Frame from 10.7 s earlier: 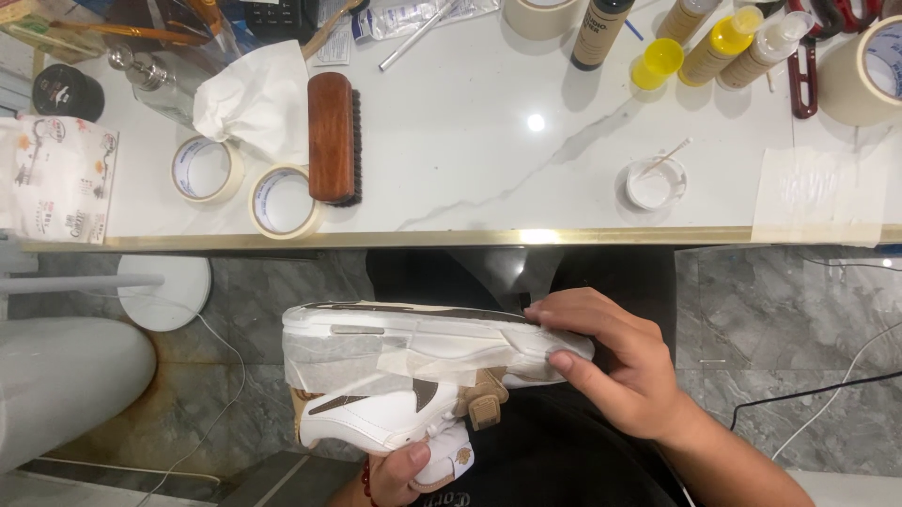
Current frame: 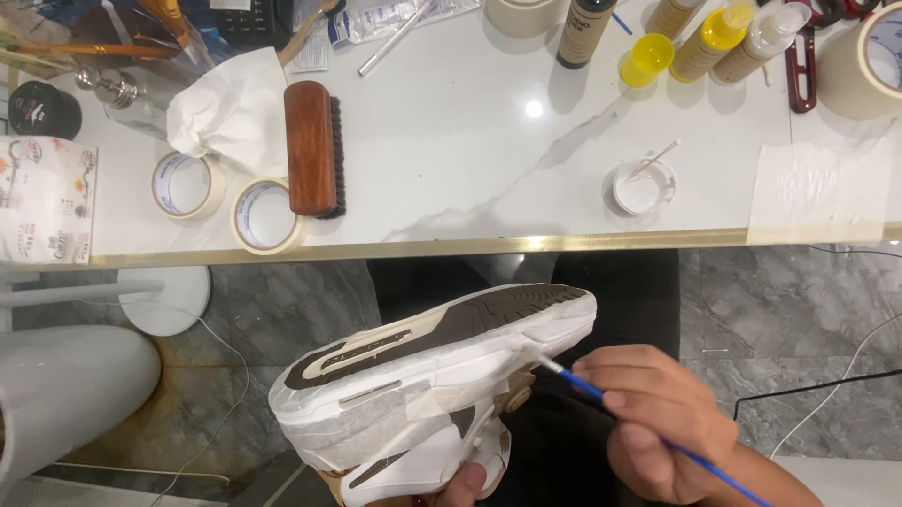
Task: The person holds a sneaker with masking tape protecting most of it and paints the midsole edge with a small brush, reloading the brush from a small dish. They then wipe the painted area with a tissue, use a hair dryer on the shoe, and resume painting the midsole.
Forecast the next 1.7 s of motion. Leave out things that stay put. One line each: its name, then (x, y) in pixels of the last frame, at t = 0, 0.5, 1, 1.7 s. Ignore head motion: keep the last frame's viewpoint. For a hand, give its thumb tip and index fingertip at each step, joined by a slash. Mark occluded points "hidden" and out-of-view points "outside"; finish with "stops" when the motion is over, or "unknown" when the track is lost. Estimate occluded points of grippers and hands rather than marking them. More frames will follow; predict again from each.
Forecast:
small blue paintbrush: (645, 427) (686, 404) (702, 337) (700, 208)
right hand: (628, 419)/(621, 396) (672, 395)/(657, 369) (697, 335)/(692, 324) (673, 205)/(683, 202)

